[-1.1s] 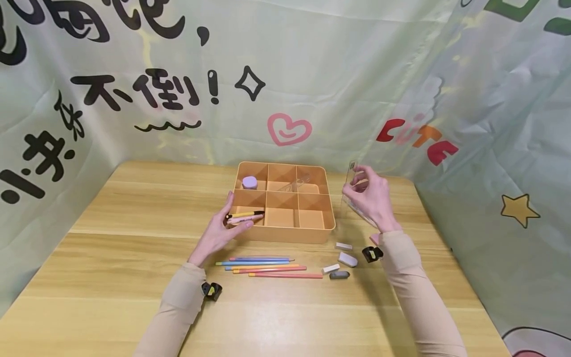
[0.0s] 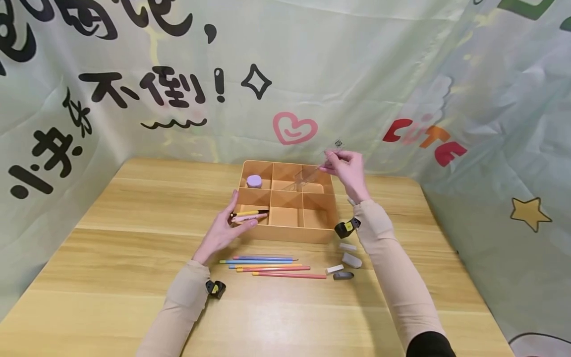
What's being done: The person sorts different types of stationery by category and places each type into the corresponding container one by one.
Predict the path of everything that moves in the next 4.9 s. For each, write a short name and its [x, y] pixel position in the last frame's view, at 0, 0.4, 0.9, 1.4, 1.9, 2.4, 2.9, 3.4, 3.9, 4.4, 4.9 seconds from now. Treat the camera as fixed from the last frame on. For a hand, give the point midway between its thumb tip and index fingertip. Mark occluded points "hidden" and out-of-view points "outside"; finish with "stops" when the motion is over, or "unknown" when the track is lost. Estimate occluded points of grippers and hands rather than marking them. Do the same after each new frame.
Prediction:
clear plastic ruler: [320, 167] [313, 173] [302, 182] stops
clear plastic stationery case: [354, 204] [354, 204] [354, 204] [354, 204] [354, 204] [354, 204] [354, 204] [363, 209] stops
right hand: [329, 153] [326, 159] [314, 174] [313, 175] [313, 175] [317, 173] [355, 186] [374, 204] [379, 213] [379, 215] [378, 221]

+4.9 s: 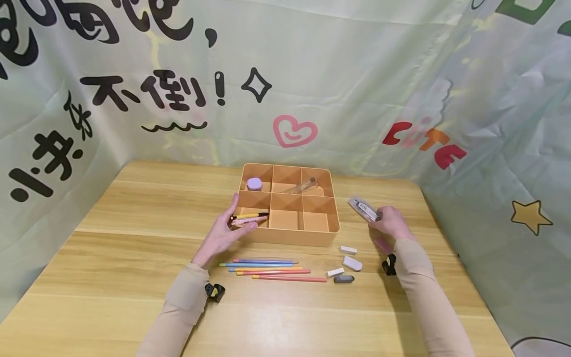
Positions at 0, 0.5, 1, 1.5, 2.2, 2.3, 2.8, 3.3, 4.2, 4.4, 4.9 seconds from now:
clear plastic stationery case: [366, 211] [366, 209] [371, 195] [356, 180] [336, 185] [334, 185] [327, 186] [321, 186] stops
right hand: [378, 224] [378, 215] [383, 194] [369, 180] [347, 184] [344, 183] [336, 183] [331, 182] [348, 201] [344, 209] [338, 212]

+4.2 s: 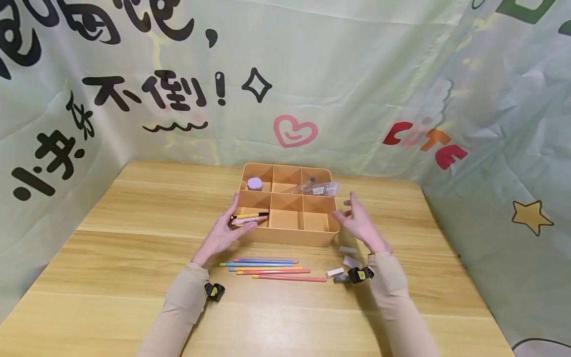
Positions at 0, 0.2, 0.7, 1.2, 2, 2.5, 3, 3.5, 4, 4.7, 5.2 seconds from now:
red pencil with yellow end: [289, 278] [289, 278] [289, 278] [289, 278] [289, 278] [290, 278] [290, 278] [289, 277] [291, 265] [286, 207] [271, 212]
left hand: [249, 209] [249, 209] [249, 207] [267, 233] [274, 285] [275, 284] [275, 280] [272, 278] [271, 271] [268, 229] [268, 220]
right hand: [349, 201] [344, 209] stops

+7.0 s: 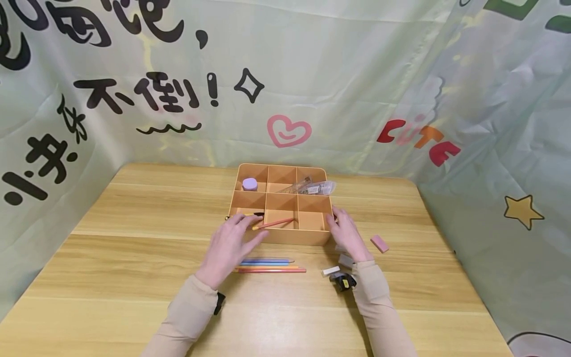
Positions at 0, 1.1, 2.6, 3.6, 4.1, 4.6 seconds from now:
red pencil with yellow end: [269, 271] [269, 271] [257, 270] [263, 274] [265, 273] [259, 258]
left hand: [268, 227] [232, 204] stops
right hand: [331, 212] [332, 211] [264, 278] [269, 275] [272, 273] [273, 261]

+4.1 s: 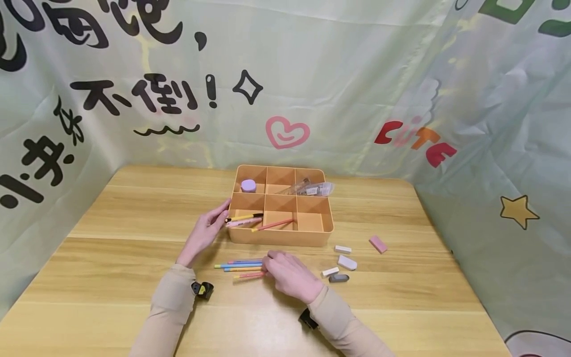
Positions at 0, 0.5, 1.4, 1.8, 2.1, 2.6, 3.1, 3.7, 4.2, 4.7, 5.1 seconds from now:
red pencil with yellow end: [264, 275] [259, 260] [276, 236] [288, 229] [285, 228] [278, 229] stops
left hand: [232, 205] [232, 206] [232, 206] [232, 205] [231, 205] [232, 206] [232, 206] [232, 205] [228, 204] [243, 223] [259, 268]
right hand: [271, 274] [273, 262] [280, 234] [292, 226] [285, 226] [281, 232] [280, 231] [280, 233] [309, 216] stops

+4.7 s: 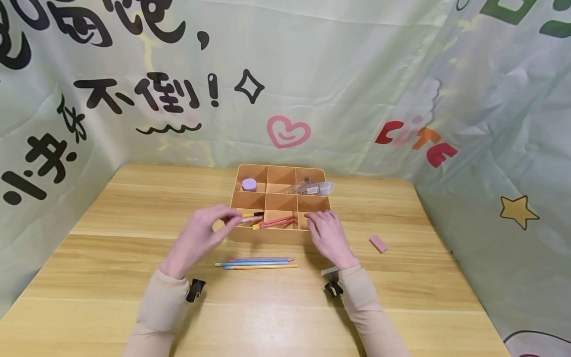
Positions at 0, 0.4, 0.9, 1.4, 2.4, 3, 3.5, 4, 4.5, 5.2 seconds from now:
yellow pencil: [261, 267] [261, 267] [261, 267] [261, 267] [262, 267] [261, 269] [262, 271] [265, 267] [271, 257] [269, 228]
left hand: [244, 221] [260, 266] [254, 273] [252, 270] [250, 267] [249, 270] [251, 272] [252, 271] [256, 268] [258, 248]

